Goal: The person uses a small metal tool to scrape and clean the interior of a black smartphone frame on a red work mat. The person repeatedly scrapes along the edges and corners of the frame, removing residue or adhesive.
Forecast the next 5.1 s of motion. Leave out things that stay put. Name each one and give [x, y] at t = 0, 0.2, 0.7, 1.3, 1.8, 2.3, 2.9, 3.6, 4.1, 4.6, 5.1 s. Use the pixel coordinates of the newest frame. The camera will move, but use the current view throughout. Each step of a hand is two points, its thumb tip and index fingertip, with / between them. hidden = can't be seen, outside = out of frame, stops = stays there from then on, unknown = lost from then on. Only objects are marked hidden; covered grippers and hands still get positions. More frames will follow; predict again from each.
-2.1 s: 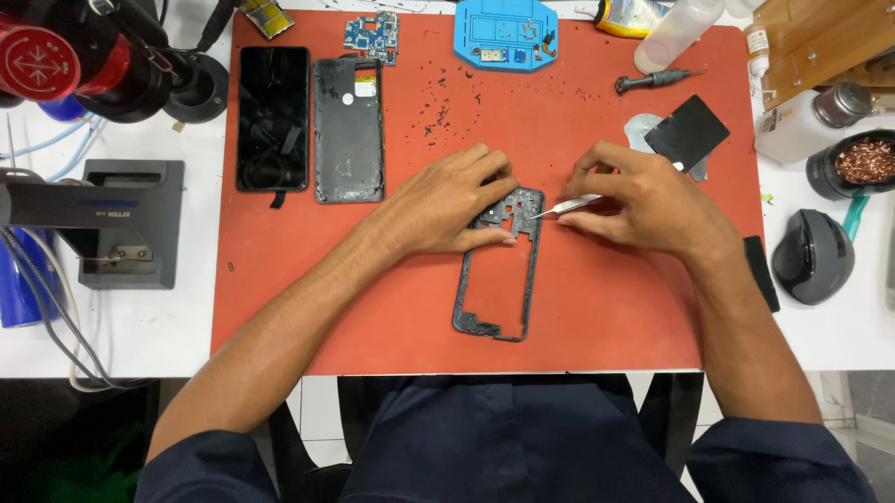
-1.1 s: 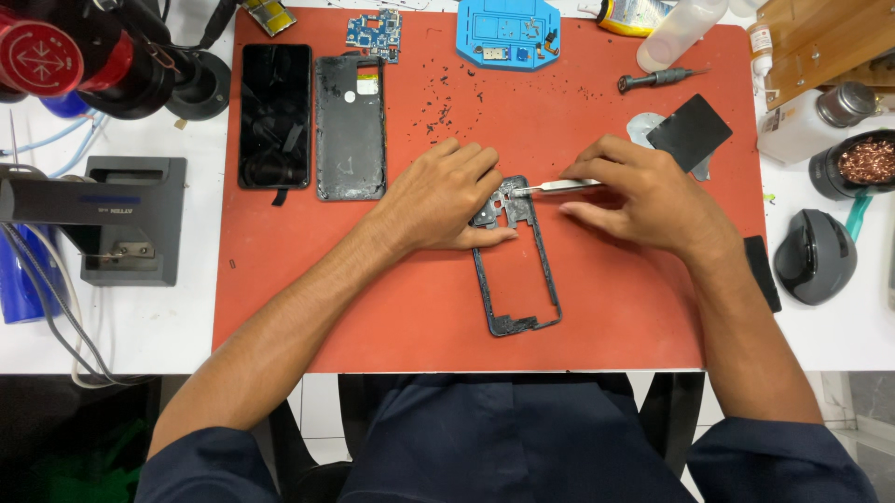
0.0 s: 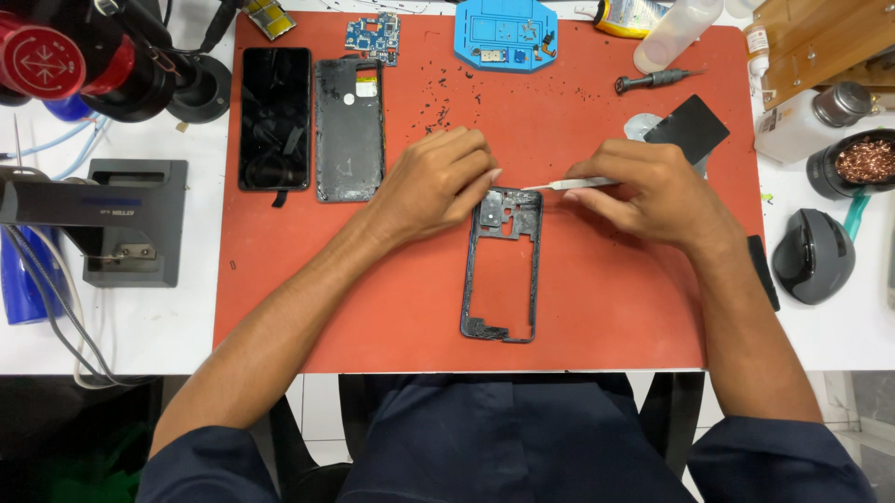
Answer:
black smartphone frame: [502, 264] [502, 264] [501, 266] [501, 265] [501, 265] [501, 265] [501, 265] [504, 264] [505, 263] [487, 269] [482, 270]
metal tweezers: [576, 183] [571, 200] [573, 210] [573, 211] [577, 210] [573, 211] [574, 210] [576, 208] [576, 212] [586, 197] [588, 206]
left hand: [496, 172]/[483, 177] [480, 158]/[457, 165] [512, 240]/[514, 201] [509, 238]/[504, 212] [512, 236]/[506, 212] [513, 237]/[509, 210] [512, 237]/[512, 210] [514, 237]/[511, 207] [514, 237]/[510, 208] [501, 244]/[511, 196] [538, 262]/[497, 182]
right hand: [569, 190]/[565, 180] [561, 207]/[560, 199] [565, 218]/[570, 217] [568, 218]/[577, 219] [571, 216]/[579, 217] [569, 216]/[575, 217] [564, 216]/[572, 215] [566, 215]/[568, 212] [565, 222]/[565, 219] [568, 209]/[561, 198] [570, 216]/[573, 212]

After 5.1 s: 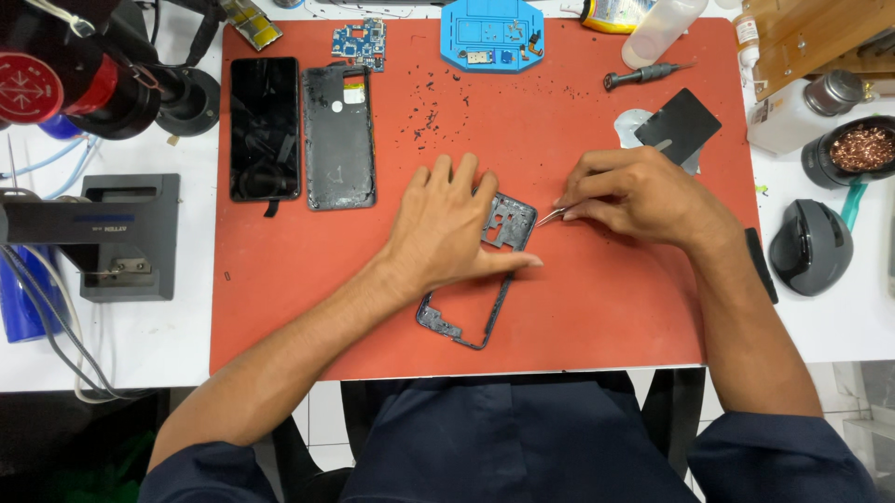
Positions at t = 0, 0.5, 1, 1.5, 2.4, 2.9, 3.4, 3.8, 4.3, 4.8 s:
black smartphone frame: [475, 271] [466, 227] [463, 220] [462, 220] [461, 220] [461, 220] [460, 219] [454, 211] stops
metal tweezers: [579, 204] [579, 206] [575, 221] [573, 228] [574, 234] [571, 228] [574, 225] [569, 211] stops
left hand: [531, 262]/[487, 183] [501, 261]/[533, 204] [497, 258]/[505, 229] [498, 260]/[504, 226] [498, 259]/[500, 228] [498, 259]/[500, 228] [499, 254]/[500, 225] [497, 238]/[499, 199] [503, 237]/[509, 187] [503, 235]/[511, 189]
right hand: [562, 214]/[564, 210] [566, 215]/[569, 214] [553, 236]/[557, 238] [550, 238]/[558, 242] [550, 243]/[557, 245] [551, 237]/[551, 237] [554, 236]/[564, 228] [556, 220]/[562, 209] [561, 216]/[565, 209] [565, 205]/[577, 203]

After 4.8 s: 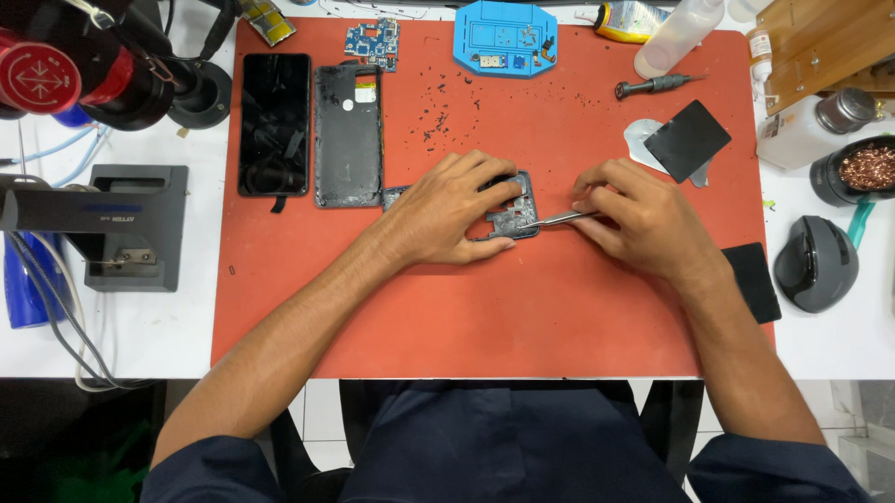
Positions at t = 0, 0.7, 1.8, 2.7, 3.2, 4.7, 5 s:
metal tweezers: [573, 215] [575, 210] [579, 219] [590, 233] [590, 207] [590, 215] [588, 217]
left hand: [510, 241]/[520, 195] [511, 243]/[517, 196] [516, 246]/[523, 205] [519, 241]/[518, 244] [467, 158]/[453, 166] [521, 251]/[524, 190] [521, 249]/[523, 191]
right hand: [573, 212]/[586, 212] [570, 206]/[569, 207] [557, 223]/[554, 220] [541, 242]/[569, 249] [545, 213]/[561, 207] [562, 223]/[572, 228] [563, 225]/[572, 232]

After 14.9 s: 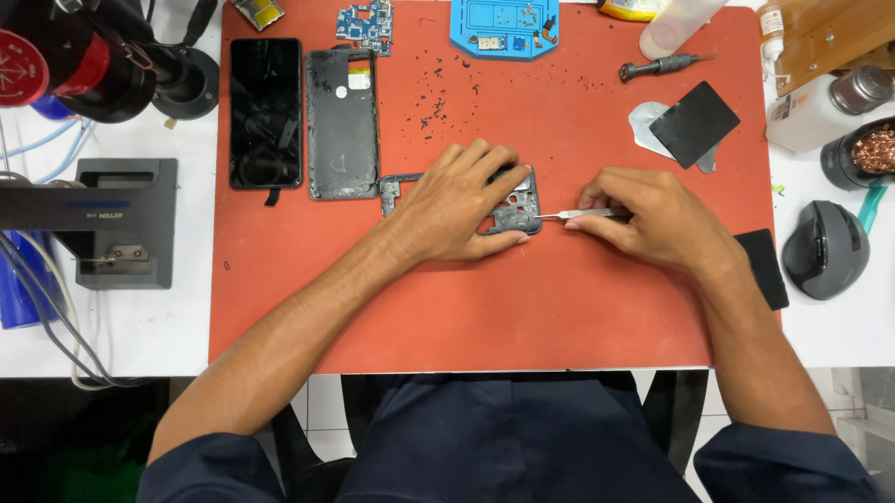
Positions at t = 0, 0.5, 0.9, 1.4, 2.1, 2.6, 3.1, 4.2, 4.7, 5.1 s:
metal tweezers: [592, 214] [592, 216] [596, 200] [593, 209] [596, 208] [603, 181] [601, 212] [599, 230] [595, 209] [593, 206]
left hand: [526, 236]/[525, 176] [526, 238]/[526, 175] [528, 236]/[527, 173] [539, 219]/[547, 200] [510, 188]/[499, 193] [435, 114]/[427, 115] [496, 167]/[495, 141] [535, 249]/[533, 186] [531, 238]/[527, 174] [530, 236]/[524, 172]
right hand: [572, 222]/[581, 208] [565, 226]/[576, 214] [572, 210]/[568, 196] [561, 210]/[553, 202] [545, 215]/[572, 215] [569, 195]/[572, 170] [577, 219]/[571, 210] [575, 234]/[582, 237] [569, 212]/[570, 206] [567, 212]/[575, 210]

